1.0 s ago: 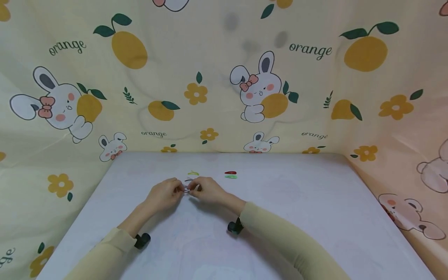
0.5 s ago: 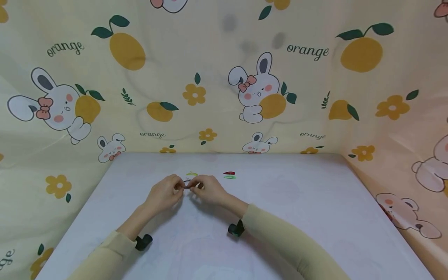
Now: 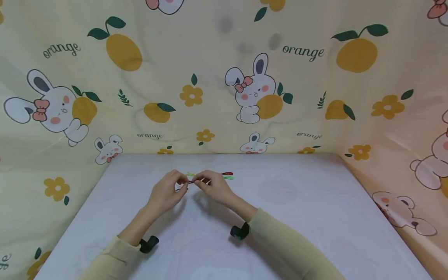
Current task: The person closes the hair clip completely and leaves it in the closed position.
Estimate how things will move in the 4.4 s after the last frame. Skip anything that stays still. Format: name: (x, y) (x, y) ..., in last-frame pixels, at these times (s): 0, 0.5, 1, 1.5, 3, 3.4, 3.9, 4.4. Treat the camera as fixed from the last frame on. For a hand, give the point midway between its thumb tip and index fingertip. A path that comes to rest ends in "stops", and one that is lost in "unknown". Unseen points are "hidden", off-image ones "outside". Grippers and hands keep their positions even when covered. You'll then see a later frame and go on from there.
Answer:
red snap hair clip: (191, 182) (201, 175) (215, 171) (227, 170) (229, 174) stops
left hand: (191, 184) (200, 175) (215, 172) (229, 171) (230, 174) stops
right hand: (198, 182) (208, 175) (222, 170) (234, 169) (236, 173) stops

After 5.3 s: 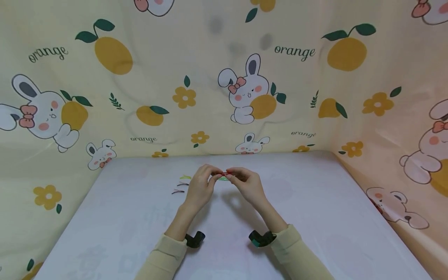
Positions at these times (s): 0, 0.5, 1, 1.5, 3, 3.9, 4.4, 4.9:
red snap hair clip: (225, 174) (223, 175) (224, 175) (224, 176) (224, 183) stops
left hand: (226, 174) (225, 175) (225, 176) (225, 177) (227, 183) (223, 180) (211, 174) (192, 174)
right hand: (231, 173) (230, 175) (230, 176) (230, 179) (232, 184) (232, 180) (227, 176) (216, 178)

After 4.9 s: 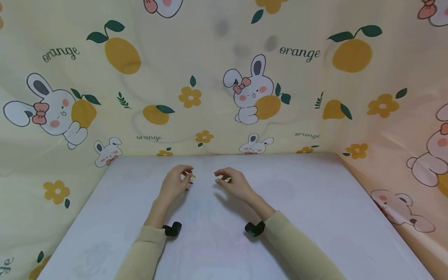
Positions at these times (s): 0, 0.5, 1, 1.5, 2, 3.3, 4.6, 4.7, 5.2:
red snap hair clip: (182, 190) (182, 190) (182, 190) (182, 189) (183, 186) (199, 171) (232, 171) stops
left hand: (196, 172) (183, 178) (181, 186) (182, 190) (182, 188) (200, 169) (232, 172) stops
right hand: (220, 177) (207, 182) (195, 182) (190, 184) (190, 185) (207, 171) (238, 171) stops

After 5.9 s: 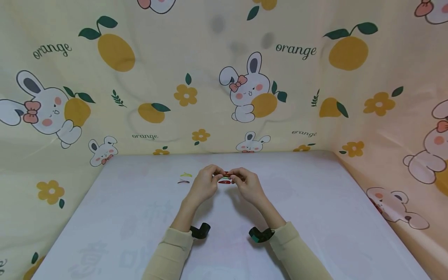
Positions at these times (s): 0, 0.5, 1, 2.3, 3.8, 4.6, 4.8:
red snap hair clip: (227, 175) (226, 176) (226, 174) (227, 173) (225, 183) (225, 186) (225, 187)
left hand: (227, 175) (227, 175) (227, 174) (227, 173) (226, 184) stops
right hand: (233, 175) (233, 176) (233, 174) (233, 173) (232, 185) stops

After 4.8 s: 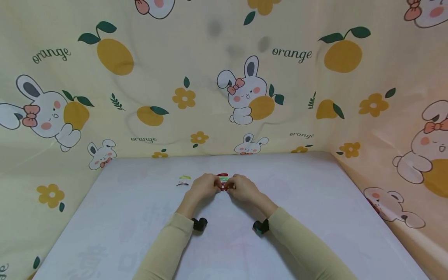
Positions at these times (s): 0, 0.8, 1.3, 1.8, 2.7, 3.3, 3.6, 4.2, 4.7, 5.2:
red snap hair clip: (182, 184) (182, 184) (182, 184) (182, 184) (182, 184) (183, 184) (183, 183) (182, 181) (186, 178) (191, 173)
left hand: (224, 189) (224, 188) (219, 179) (207, 175) (185, 179) (182, 184) (182, 184) (182, 182) (186, 179) (191, 176)
right hand: (231, 190) (232, 186) (231, 176) (222, 171) (205, 178) (195, 183) (192, 183) (191, 183) (194, 179) (201, 173)

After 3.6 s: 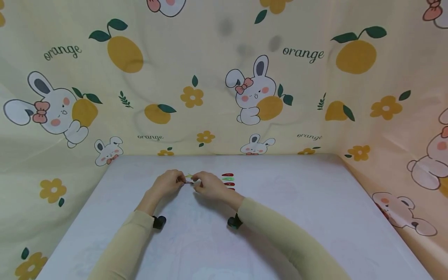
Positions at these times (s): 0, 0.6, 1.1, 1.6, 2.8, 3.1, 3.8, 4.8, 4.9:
red snap hair clip: (189, 183) (188, 180) (192, 177) (198, 173) (224, 168) (230, 171) (230, 175) (229, 181) (229, 181)
left hand: (188, 183) (187, 181) (192, 178) (197, 175) (223, 168) (228, 171) (228, 176) (227, 181) (227, 181)
right hand: (197, 183) (196, 182) (200, 178) (207, 173) (233, 169) (238, 171) (238, 175) (237, 180) (237, 180)

